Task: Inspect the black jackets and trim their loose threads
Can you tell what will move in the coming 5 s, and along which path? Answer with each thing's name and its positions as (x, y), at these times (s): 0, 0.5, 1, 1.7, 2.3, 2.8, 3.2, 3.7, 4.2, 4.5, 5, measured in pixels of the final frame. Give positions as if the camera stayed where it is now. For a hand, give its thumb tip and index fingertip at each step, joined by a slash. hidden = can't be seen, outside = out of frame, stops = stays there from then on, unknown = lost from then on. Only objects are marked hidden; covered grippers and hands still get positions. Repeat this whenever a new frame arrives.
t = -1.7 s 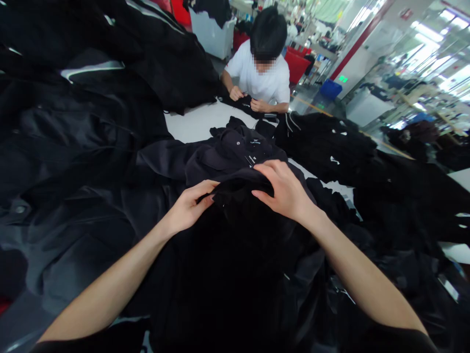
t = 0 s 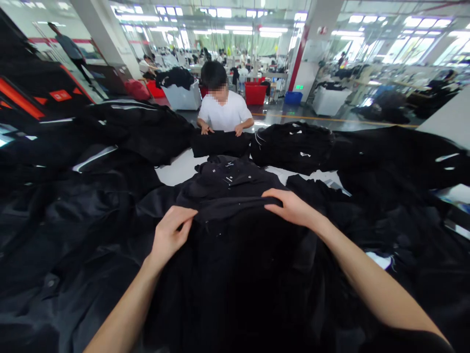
black jacket: (236, 270) (239, 293) (246, 294) (249, 274) (240, 256) (242, 263) (235, 291) (231, 291) (229, 283) (225, 267) (237, 257)
left hand: (192, 219)/(198, 215) (194, 244)/(200, 236) (206, 231)/(203, 235) (186, 213)/(192, 205) (215, 219)/(213, 195) unknown
right hand: (268, 207)/(260, 199) (270, 225)/(273, 231) (273, 217)/(276, 224) (289, 183)/(282, 185) (275, 204)/(271, 208) (265, 256)/(263, 248) (257, 263)/(263, 236) (245, 225)/(246, 211) (263, 191)/(271, 204) (257, 171)/(267, 186) (263, 187)/(261, 185)

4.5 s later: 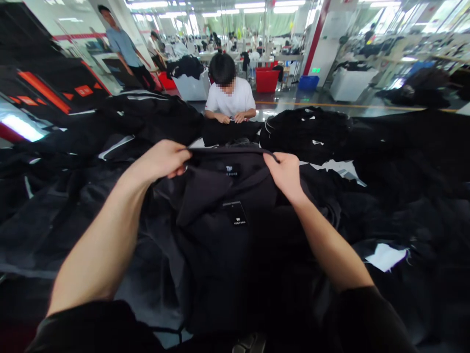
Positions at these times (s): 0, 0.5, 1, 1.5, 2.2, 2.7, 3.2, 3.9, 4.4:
black jacket: (231, 245) (245, 238) (236, 247) (233, 246) (235, 240) (234, 243) (235, 245) (234, 244) (225, 246)
left hand: (192, 158)/(189, 167) (228, 172)/(239, 160) (229, 184)/(230, 183) (231, 191)/(227, 188) (216, 158)/(223, 150) (236, 187)/(237, 188) (241, 184)/(235, 193) (216, 191)/(212, 196) (235, 179)/(231, 174)
right hand: (264, 156)/(274, 170) (271, 174)/(268, 172) (240, 183)/(241, 180) (235, 182)/(236, 192) (241, 187)/(239, 193) (239, 187)/(239, 192) (238, 188)/(236, 194) (262, 192)/(258, 201) (257, 190)/(252, 193)

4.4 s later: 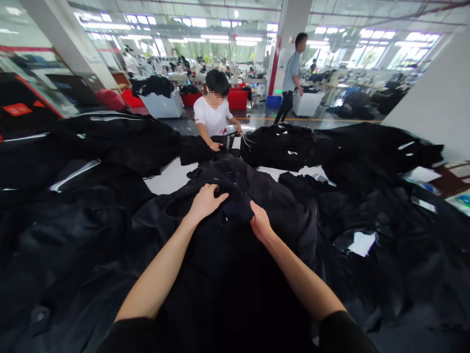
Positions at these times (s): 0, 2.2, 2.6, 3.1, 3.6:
black jacket: (228, 265) (258, 265) (258, 265) hidden hidden
black jacket: hidden outside (426, 276) (264, 265) (235, 262)
left hand: (227, 194)/(221, 190) (217, 246)/(218, 250) (239, 236)/(229, 217) (197, 229)/(195, 222) (79, 216)/(71, 206)
right hand: (250, 202)/(245, 206) outside/(460, 122) (385, 225)/(393, 242) (295, 159)/(279, 162) (302, 148)/(292, 149)

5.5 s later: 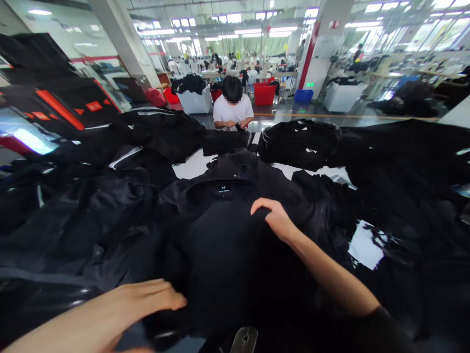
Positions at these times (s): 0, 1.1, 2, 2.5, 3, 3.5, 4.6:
black jacket: (224, 255) (241, 261) (226, 251) (237, 255) (234, 253) (234, 254) (240, 251)
left hand: (176, 306)/(187, 285) (244, 238)/(242, 240) (173, 214)/(173, 195) (239, 229)/(243, 225) (240, 227)/(238, 229) (240, 223)/(238, 225) (247, 206)/(247, 206)
right hand: (260, 216)/(253, 216) (250, 242)/(247, 232) (247, 227)/(244, 220) (248, 224)/(243, 217) (258, 205)/(256, 201) (251, 199)/(251, 200) (252, 204)/(248, 206)

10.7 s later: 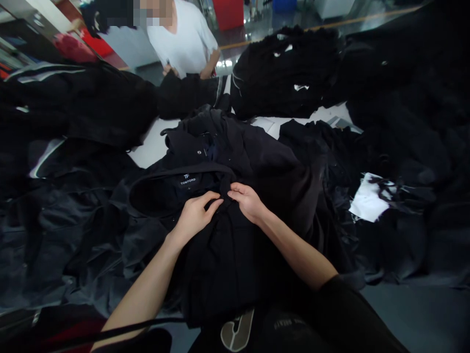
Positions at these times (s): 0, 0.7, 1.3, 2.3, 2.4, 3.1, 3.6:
left hand: (221, 201)/(221, 198) (226, 202)/(226, 202) (226, 202)/(225, 202) (229, 197)/(226, 202) (227, 197)/(226, 192) (223, 199)/(233, 199) (224, 197)/(228, 201)
right hand: (228, 194)/(229, 194) (230, 194)/(231, 198) (232, 196)/(228, 199) (235, 197)/(227, 199) (235, 198)/(227, 200) (230, 204)/(223, 203) (232, 202)/(224, 199)

